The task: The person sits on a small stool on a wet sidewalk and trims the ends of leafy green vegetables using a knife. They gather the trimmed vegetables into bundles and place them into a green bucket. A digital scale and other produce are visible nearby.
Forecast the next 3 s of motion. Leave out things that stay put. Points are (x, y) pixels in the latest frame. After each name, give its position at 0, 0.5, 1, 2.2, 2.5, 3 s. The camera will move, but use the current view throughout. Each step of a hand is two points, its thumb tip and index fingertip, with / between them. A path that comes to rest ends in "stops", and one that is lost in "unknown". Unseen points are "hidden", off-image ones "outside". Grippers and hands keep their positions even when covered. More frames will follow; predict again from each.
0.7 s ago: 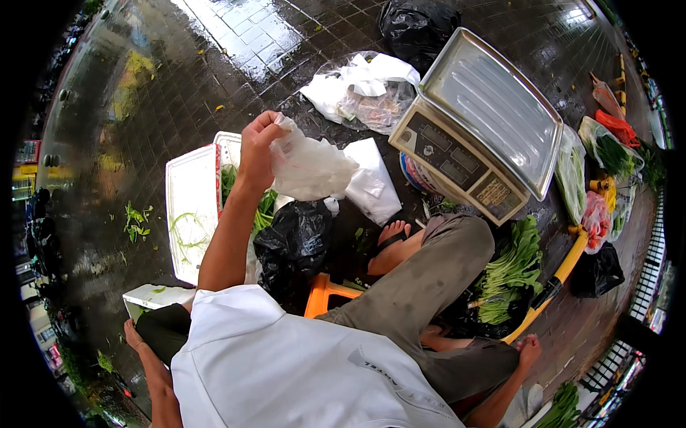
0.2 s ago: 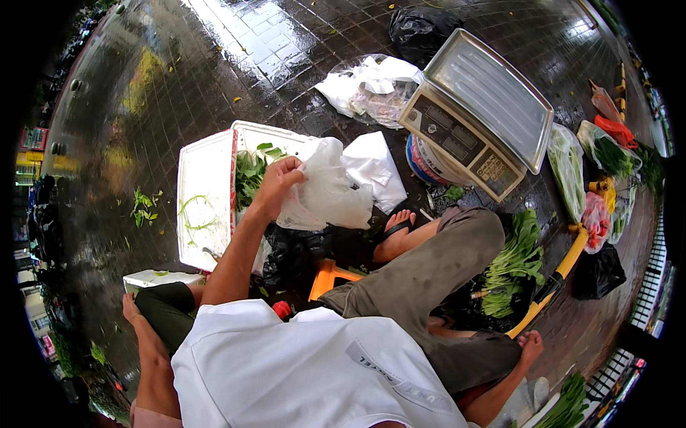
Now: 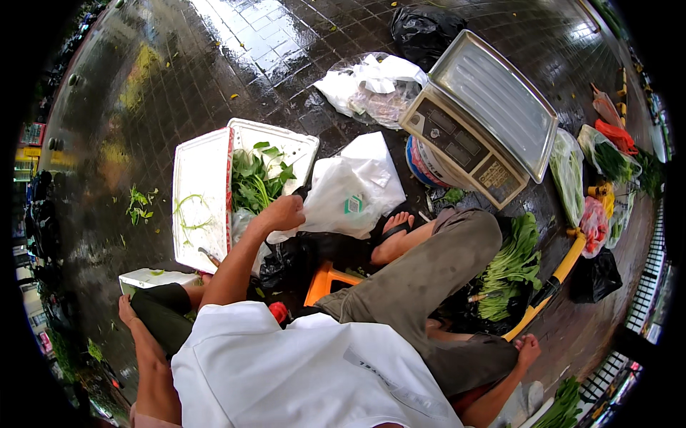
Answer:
translucent white plastic bag with green logo: (338, 201) (323, 182) stops
clear plastic bag stuffed with white bags: (377, 89) (377, 89) (378, 92) (376, 145) (392, 165) (399, 203)
left hand: (301, 214)/(298, 210) (374, 124)/(370, 125) (381, 120)/(380, 123) (377, 181)/(376, 186) (405, 197)/(403, 199) (415, 257)/(415, 255)

